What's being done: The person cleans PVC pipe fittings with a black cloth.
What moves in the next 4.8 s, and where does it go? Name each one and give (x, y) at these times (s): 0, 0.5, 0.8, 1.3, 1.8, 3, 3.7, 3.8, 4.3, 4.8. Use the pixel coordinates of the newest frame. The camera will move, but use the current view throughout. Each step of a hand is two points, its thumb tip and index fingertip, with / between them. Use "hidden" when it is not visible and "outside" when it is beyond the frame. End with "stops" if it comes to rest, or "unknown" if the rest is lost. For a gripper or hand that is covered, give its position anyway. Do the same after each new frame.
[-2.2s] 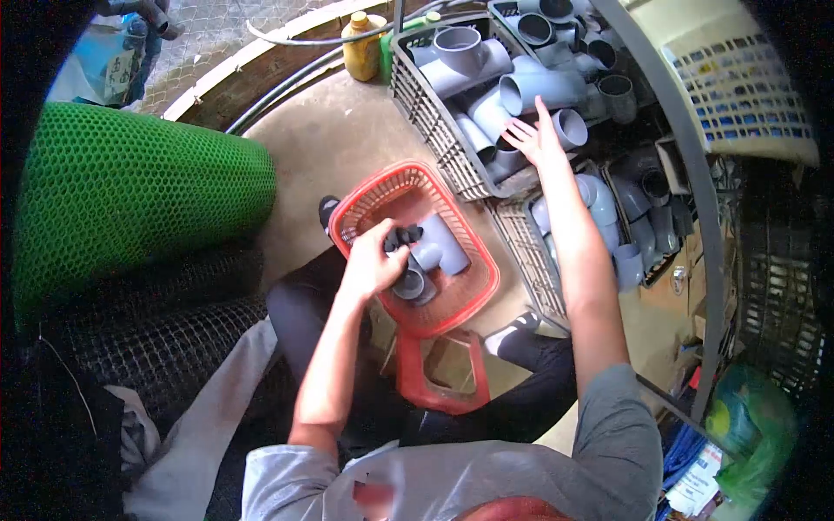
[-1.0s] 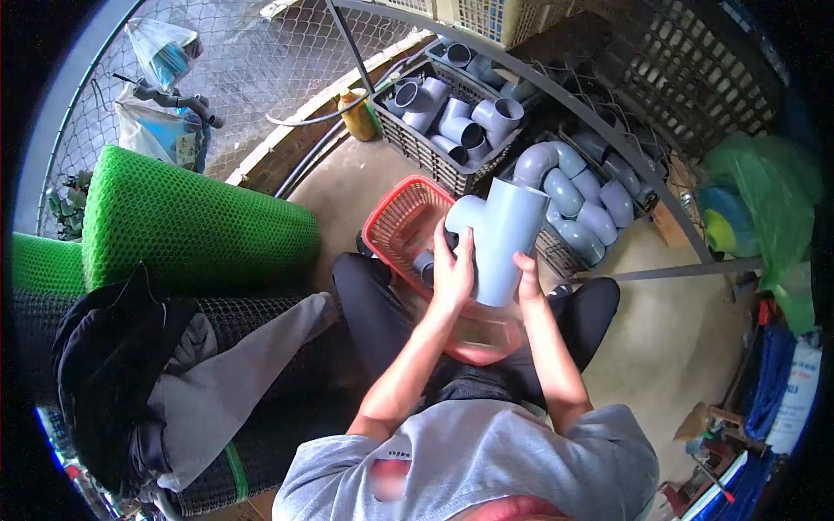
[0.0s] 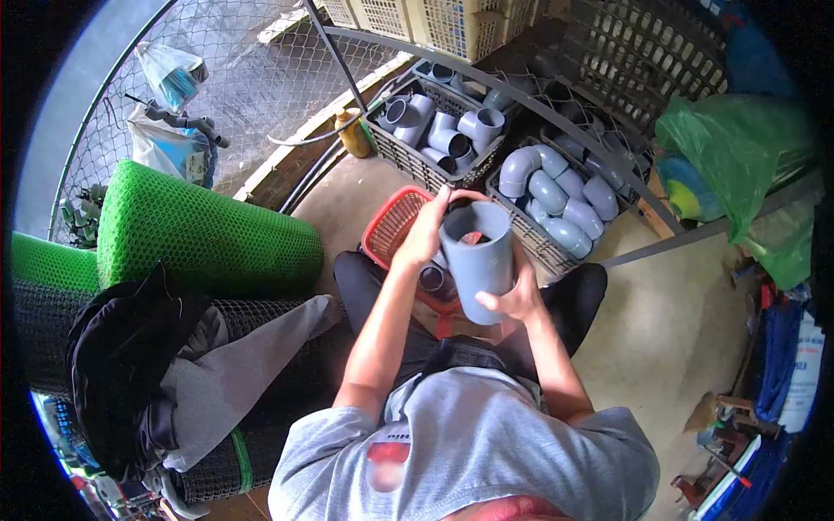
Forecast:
black cloth: (456, 206) (447, 202) (467, 221) (476, 219) (474, 266) (481, 230) (441, 232) (429, 233) (446, 244) (507, 284)
grey PVC tee fitting: (478, 258) (479, 261) (494, 216) (501, 209) (444, 212) (504, 218) (490, 223) (479, 220) (523, 217) (506, 226)
left hand: (446, 186)/(483, 201) (447, 212)/(441, 197) (505, 293)/(515, 253) (503, 252)/(488, 200) (401, 219)/(433, 207) (499, 249)/(494, 201) (449, 253)/(455, 215) (438, 239)/(438, 207) (456, 242)/(450, 221) (525, 299)/(519, 251)
right hand: (481, 296)/(501, 224) (493, 273)/(502, 220) (512, 240)/(501, 225) (502, 225)/(523, 206) (506, 222)/(502, 190) (520, 230)/(522, 202) (511, 214)/(508, 205) (526, 225)/(510, 213) (554, 216)/(512, 201) (538, 230)/(503, 221)

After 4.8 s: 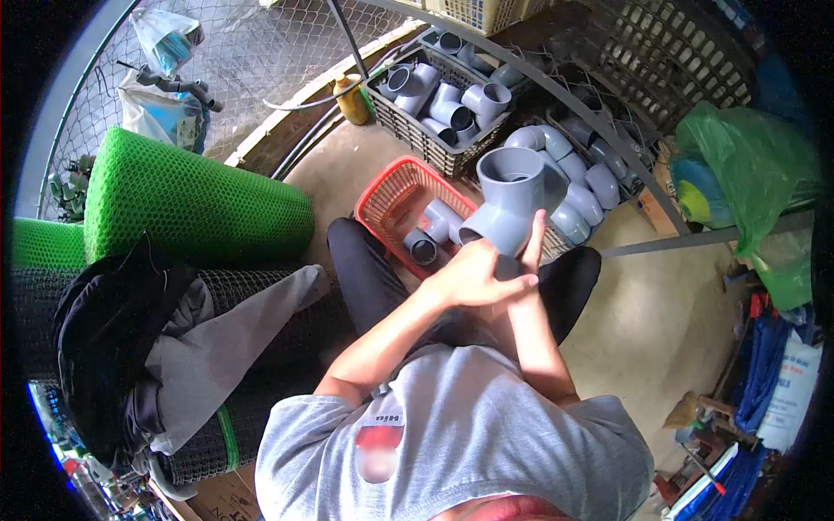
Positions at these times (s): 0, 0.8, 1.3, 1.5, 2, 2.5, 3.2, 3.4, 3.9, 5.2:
black cloth: (508, 268) (490, 264) (476, 261) (472, 279) (402, 252) (504, 202) (464, 229) (436, 178) (461, 220) (473, 240)
grey PVC tee fitting: (508, 206) (506, 197) (519, 203) (518, 203) (523, 211) (490, 272) (499, 268) (507, 248) (518, 237) (522, 250)
left hand: (526, 285)/(523, 234) (508, 260)/(520, 235) (508, 264)/(512, 216) (502, 268)/(498, 224) (384, 220)/(393, 222) (525, 229)/(537, 191) (474, 262)/(472, 244) (450, 187)/(447, 186) (471, 290)/(503, 252) (475, 291)/(497, 267)
right hand: (544, 214)/(507, 201) (525, 203)/(549, 183) (556, 231)/(506, 208) (560, 231)/(513, 204) (571, 204)/(536, 189) (518, 248)/(502, 210) (510, 257)/(487, 211) (533, 210)/(506, 211) (535, 206)/(515, 204) (540, 235)/(537, 219)

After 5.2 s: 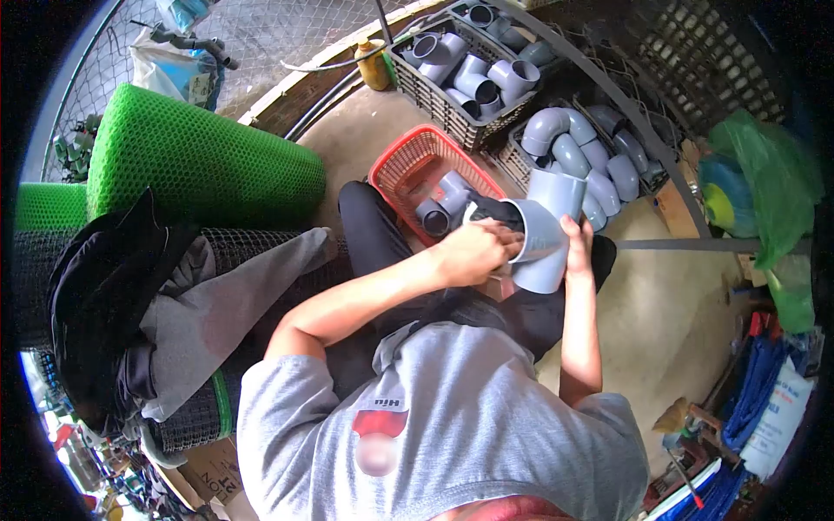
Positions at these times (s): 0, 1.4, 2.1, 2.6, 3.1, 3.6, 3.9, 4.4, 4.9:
black cloth: (495, 214) (404, 204) (409, 206) (410, 206) (406, 205) (399, 168) (483, 147) (468, 182) (489, 215)
grey PVC tee fitting: (545, 229) (420, 155) (420, 181) stops
grey PVC tee fitting: (474, 81) (474, 81) (474, 81) (474, 81) (475, 73) (493, 115) (487, 170) (486, 219) (533, 197)
left hand: (493, 267)/(517, 244) (412, 205)/(414, 198) (418, 206)/(419, 201) (417, 204)/(418, 199) (412, 199)/(412, 195) (384, 157)/(397, 145) (497, 195)/(508, 165) (483, 173)/(471, 191) (512, 229)/(501, 212)
right hand: (564, 216)/(561, 200) (425, 163)/(451, 142) (444, 174)/(446, 169) (475, 82)/(481, 85) (479, 76)/(480, 82) (525, 137)/(520, 139) (503, 195)/(496, 193) (517, 214)/(517, 215) (576, 202)/(528, 188)

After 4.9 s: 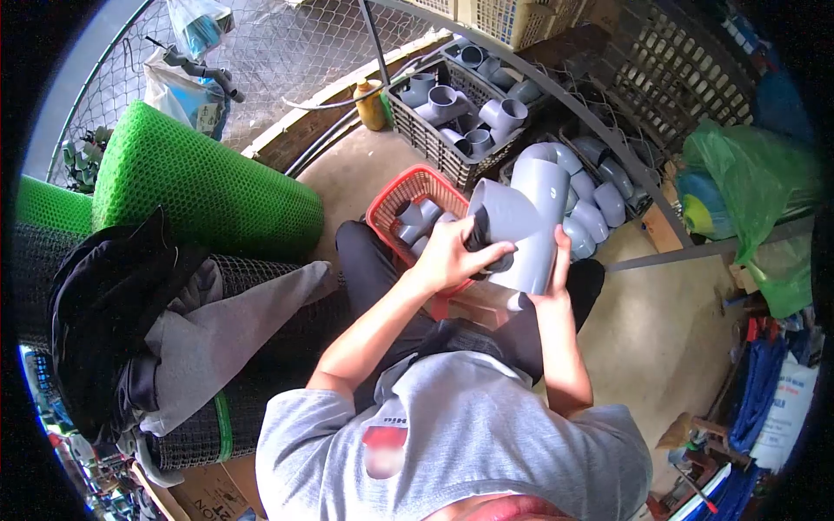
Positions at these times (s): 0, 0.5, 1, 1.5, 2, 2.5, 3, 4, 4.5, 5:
black cloth: (485, 241) (478, 222) (515, 246) (492, 247) (494, 241) (511, 267) (501, 217) (439, 253) (472, 275) (506, 268)
grey PVC tee fitting: (524, 224) (517, 247) (497, 282) (533, 235) (540, 225) (544, 213) (511, 249) (514, 287) (516, 192) (503, 187)
left hand: (506, 252)/(496, 238) (451, 201)/(475, 201) (511, 256)/(528, 224) (505, 263)/(495, 223) (510, 272)/(505, 229) (518, 272)/(511, 232) (516, 193)/(516, 176) (450, 316)/(479, 304) (462, 231)/(479, 225) (502, 272)/(520, 238)
right hand: (563, 225)/(519, 216) (573, 247)/(518, 225) (526, 253)/(520, 225) (578, 250)/(563, 223) (540, 260)/(531, 235) (572, 243)/(542, 223) (510, 268)/(515, 235) (550, 293)/(522, 246) (521, 275)/(549, 194) (527, 209)/(547, 179)

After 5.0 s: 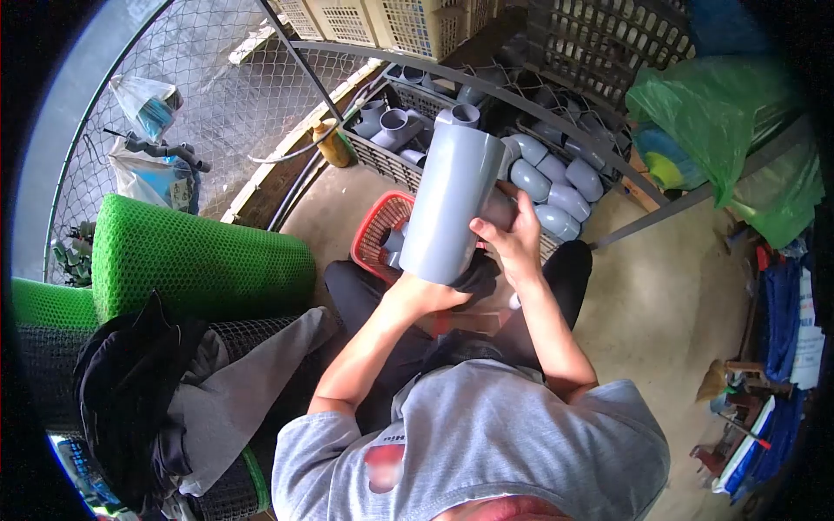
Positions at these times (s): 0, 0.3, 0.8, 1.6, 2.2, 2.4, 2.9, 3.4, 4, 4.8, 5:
black cloth: (477, 279) (440, 281) (409, 278) (405, 290) (402, 299) (364, 289) (336, 291) stops
grey PVC tee fitting: (453, 202) (452, 200) (511, 194) (507, 282) (464, 275) (455, 246) (404, 245) (386, 255) (390, 261) (383, 258) (389, 263)
left hand: (475, 283)/(484, 247) (437, 245)/(441, 227) (383, 260)/(390, 256) (474, 333)/(503, 314) (384, 286)/(417, 272) (335, 288)/(350, 275) (312, 297)/(320, 282) stops
right hand: (475, 220)/(493, 182) (493, 229)/(535, 188) (520, 225)/(565, 178) (521, 256)/(493, 176) (496, 308)/(456, 200) (476, 273)/(453, 206) (408, 253)/(397, 223) (382, 266)/(388, 234) (390, 242)/(384, 229) (393, 278)/(394, 242) (399, 272)/(398, 248)

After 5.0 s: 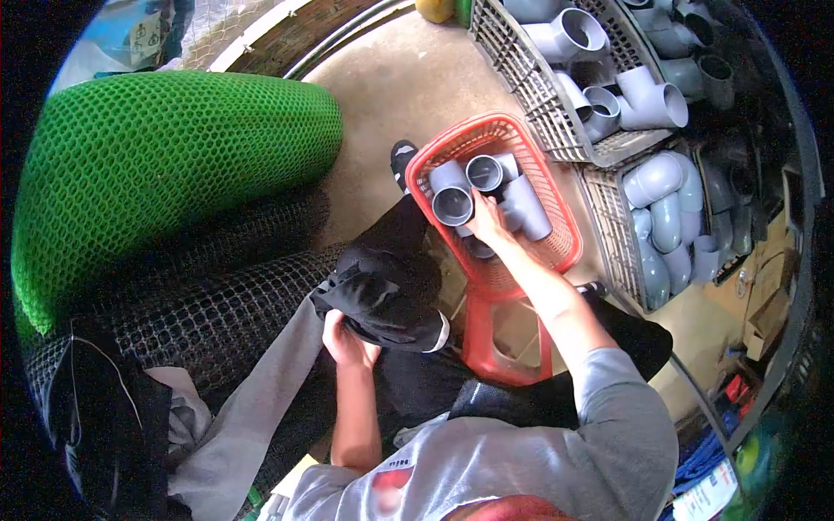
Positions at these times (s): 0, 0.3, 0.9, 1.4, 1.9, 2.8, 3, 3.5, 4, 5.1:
black cloth: (384, 300) (388, 303) (387, 300) (389, 297) (389, 297) (396, 304) (404, 313) (727, 405) (649, 359) (673, 390)
grey PVC tee fitting: (489, 175) (489, 175) (490, 174) (484, 171) (476, 161) (486, 177) stops
grey PVC tee fitting: (650, 102) (650, 102) (650, 102) (650, 102) (650, 102) (652, 99) (644, 96) (624, 229) (554, 310) (577, 320)
left hand: (336, 308)/(351, 282) (341, 307)/(356, 281) (339, 306)/(355, 279) (340, 303)/(357, 277) (341, 304)/(357, 276) (345, 303)/(361, 279) (354, 315)/(372, 284) (694, 456)/(714, 380) (544, 420)/(571, 324) (556, 463)/(561, 394)
right hand: (462, 223)/(475, 187) (461, 221)/(476, 185) (491, 180)/(503, 167) (495, 174)/(489, 168) (481, 166)/(482, 161) (670, 116)/(703, 126) (656, 112)/(664, 114) (660, 286)/(656, 275) (659, 391)/(658, 379) (637, 417)/(664, 376)

